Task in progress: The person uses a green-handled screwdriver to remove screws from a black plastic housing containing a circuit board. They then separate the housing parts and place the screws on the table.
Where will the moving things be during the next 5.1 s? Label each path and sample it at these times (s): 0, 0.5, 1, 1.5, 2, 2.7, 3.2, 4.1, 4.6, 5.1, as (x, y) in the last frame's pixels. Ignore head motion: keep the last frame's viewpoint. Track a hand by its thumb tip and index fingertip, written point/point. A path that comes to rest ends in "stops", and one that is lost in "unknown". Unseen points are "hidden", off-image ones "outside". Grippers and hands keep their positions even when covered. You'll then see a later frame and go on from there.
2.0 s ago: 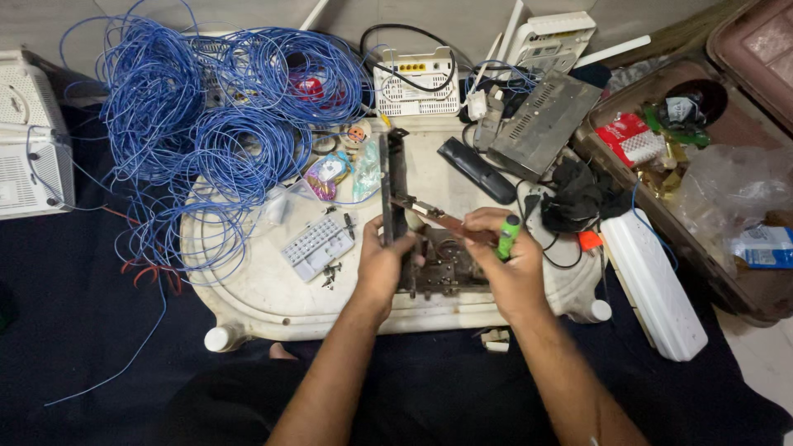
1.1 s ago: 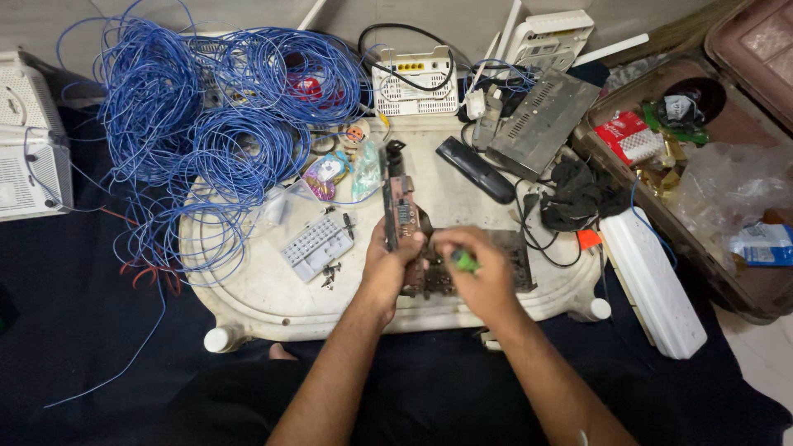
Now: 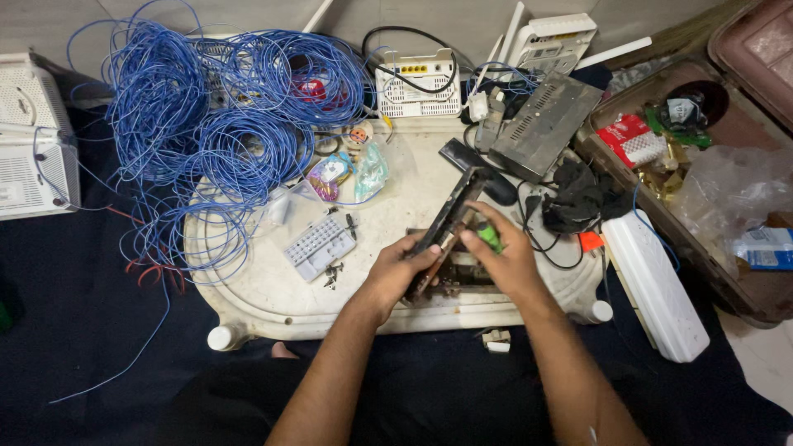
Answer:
green-handled screwdriver: (489, 237) (497, 224) (502, 224) (486, 229) (484, 228) (481, 224) (520, 234) (482, 246) (466, 245) (497, 238)
long black plastic housing panel: (444, 230) (451, 234) (450, 236) (455, 241) (453, 241) (452, 240) (465, 227) (427, 224) (431, 231) (409, 224)
narrow circuit board with ribbon cable: (446, 243) (439, 255) (436, 256) (439, 260) (438, 260) (436, 258) (436, 226) (408, 222) (403, 226) (375, 220)
left hand: (437, 250)/(439, 238) (426, 245)/(444, 237) (417, 249)/(437, 240) (435, 263)/(445, 245) (437, 264)/(440, 247) (439, 269)/(441, 244) (424, 241)/(408, 226) (376, 217)/(385, 205) (403, 220)/(404, 211) (369, 213)/(353, 205)
right hand: (463, 238)/(470, 207) (470, 230)/(476, 223) (476, 233)/(478, 225) (462, 235)/(474, 225) (460, 237)/(476, 224) (455, 229)/(460, 215) (485, 223)/(490, 226) (448, 239)/(446, 245) (443, 239)/(442, 258) (466, 239)/(497, 237)

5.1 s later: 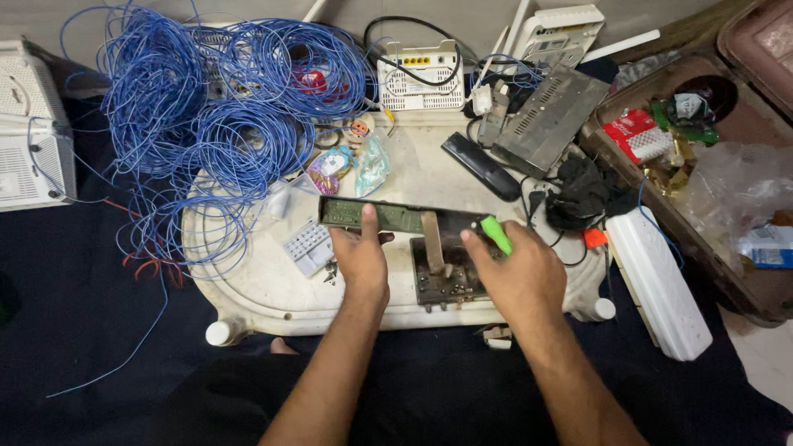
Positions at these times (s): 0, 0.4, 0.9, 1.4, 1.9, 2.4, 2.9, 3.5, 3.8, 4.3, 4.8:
green-handled screwdriver: (497, 235) (473, 242) (462, 247) (444, 262) (443, 280) (453, 260) (437, 266) (431, 268) (433, 267) stops
long black plastic housing panel: (409, 221) (436, 252) (435, 264) (428, 279) (428, 306) (408, 305) (419, 323) stops
narrow circuit board with ribbon cable: (375, 217) (413, 227) (421, 233) (411, 254) (422, 272) (420, 274) (411, 285) (409, 288) (410, 287) (414, 293) (416, 290)
left hand: (369, 210)/(353, 201) (419, 225)/(399, 200) (419, 247)/(426, 242) (413, 267)/(417, 269) (422, 280)/(423, 284) (418, 279)/(419, 261) (419, 284)/(400, 275) (336, 261)/(336, 262) (331, 261)/(333, 264) (397, 268)/(401, 259) (400, 270)/(403, 259)
right hand: (466, 236)/(497, 234) (442, 253)/(456, 228) (438, 258)/(443, 263) (432, 272)/(443, 269) (433, 301)/(447, 302) (435, 272)/(442, 280) (421, 284)/(429, 276) (416, 285)/(424, 275) (417, 283)/(425, 274) (417, 282)/(424, 274) (419, 287)/(430, 267)

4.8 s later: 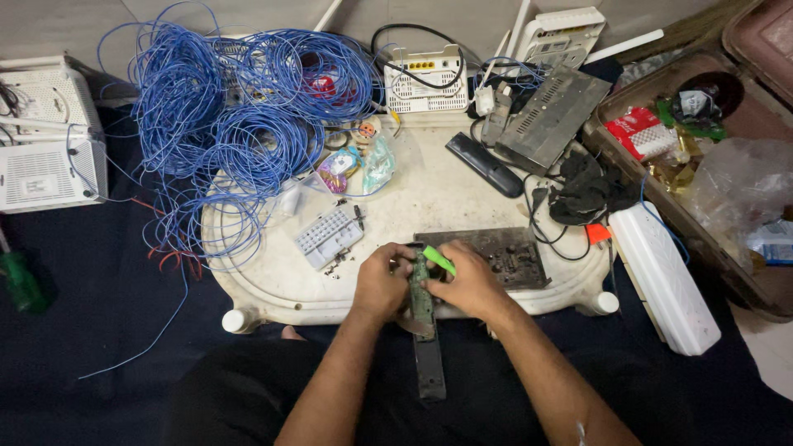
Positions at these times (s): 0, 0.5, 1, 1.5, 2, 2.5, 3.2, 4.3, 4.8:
green-handled screwdriver: (440, 260) (437, 264) (441, 263) (441, 267) (439, 273) (443, 266) (438, 273) (458, 245) (459, 244)
left hand: (406, 269)/(410, 258) (415, 268)/(409, 243) (423, 276)/(403, 247) (429, 287)/(427, 265) (428, 289)/(423, 267) (429, 289)/(423, 265) (432, 290)/(424, 265) (428, 283)/(422, 268) (427, 284)/(423, 267)
right hand: (424, 285)/(435, 265) (422, 273)/(426, 261) (428, 271)/(430, 255) (436, 276)/(438, 260) (437, 280)/(437, 267) (434, 278)/(442, 267) (436, 285)/(442, 272) (439, 248)/(442, 249) (440, 245)/(442, 248)

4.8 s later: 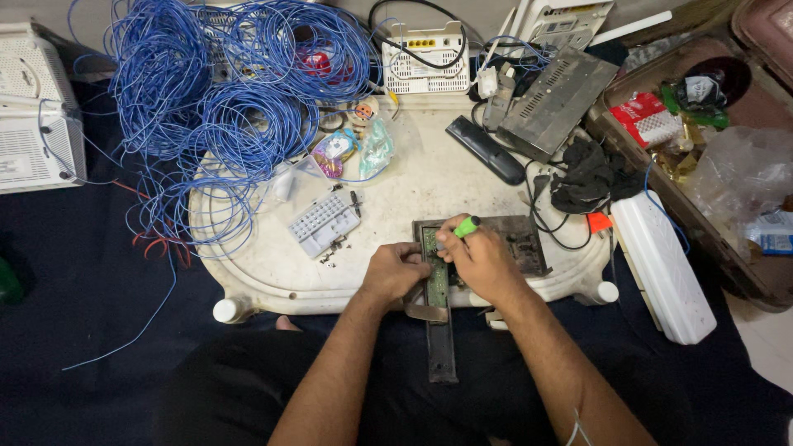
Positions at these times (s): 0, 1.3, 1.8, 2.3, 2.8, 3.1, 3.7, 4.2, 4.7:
green-handled screwdriver: (462, 230) (449, 226) (447, 233) (453, 234) (447, 241) (454, 236) (450, 230) (447, 235) (451, 220)
right hand: (442, 232)/(444, 235) (459, 219)/(451, 195) (448, 224)/(449, 210) (444, 225)/(449, 211) (449, 226)/(440, 212) (447, 221)/(450, 213) (455, 225)/(445, 204) (441, 237)/(433, 223) (439, 231)/(453, 187)

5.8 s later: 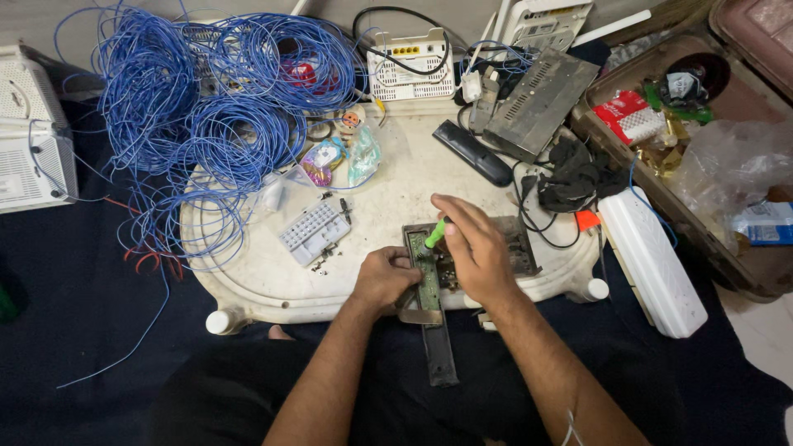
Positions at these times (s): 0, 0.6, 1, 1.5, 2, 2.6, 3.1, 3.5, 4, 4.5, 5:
green-handled screwdriver: (435, 235) (450, 242) (469, 249) (470, 244) (456, 241) (447, 246) (450, 252) (449, 248) (448, 246) (447, 251) (453, 248)
left hand: (420, 275)/(413, 259) (425, 274)/(414, 250) (430, 277)/(408, 226) (432, 288)/(412, 224) stops
right hand: (446, 223)/(438, 198) (468, 231)/(462, 207) (478, 247)/(482, 214) (485, 241)/(485, 211) (469, 237)/(463, 214) (441, 248)/(450, 226) (450, 244)/(463, 234) (449, 243)/(452, 220) (458, 247)/(454, 217) (448, 243)/(446, 224) (452, 240)/(465, 228)

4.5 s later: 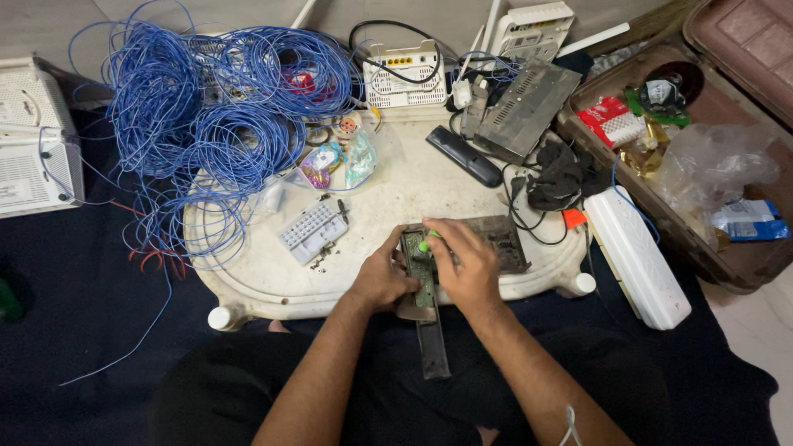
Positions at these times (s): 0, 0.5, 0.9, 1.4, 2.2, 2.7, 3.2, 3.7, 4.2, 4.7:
green-handled screwdriver: (428, 243) (434, 241) (420, 239) (420, 243) (427, 248) (433, 242) (443, 235) (453, 233) (449, 235) (446, 231)
right hand: (429, 235)/(427, 217) (433, 233)/(445, 221) (429, 240)/(423, 221) (429, 242)/(424, 221) (432, 235)/(450, 233) (435, 236)/(449, 227) (442, 230)/(465, 216) (461, 219)/(479, 215) (450, 225)/(472, 215) (455, 225)/(463, 210)

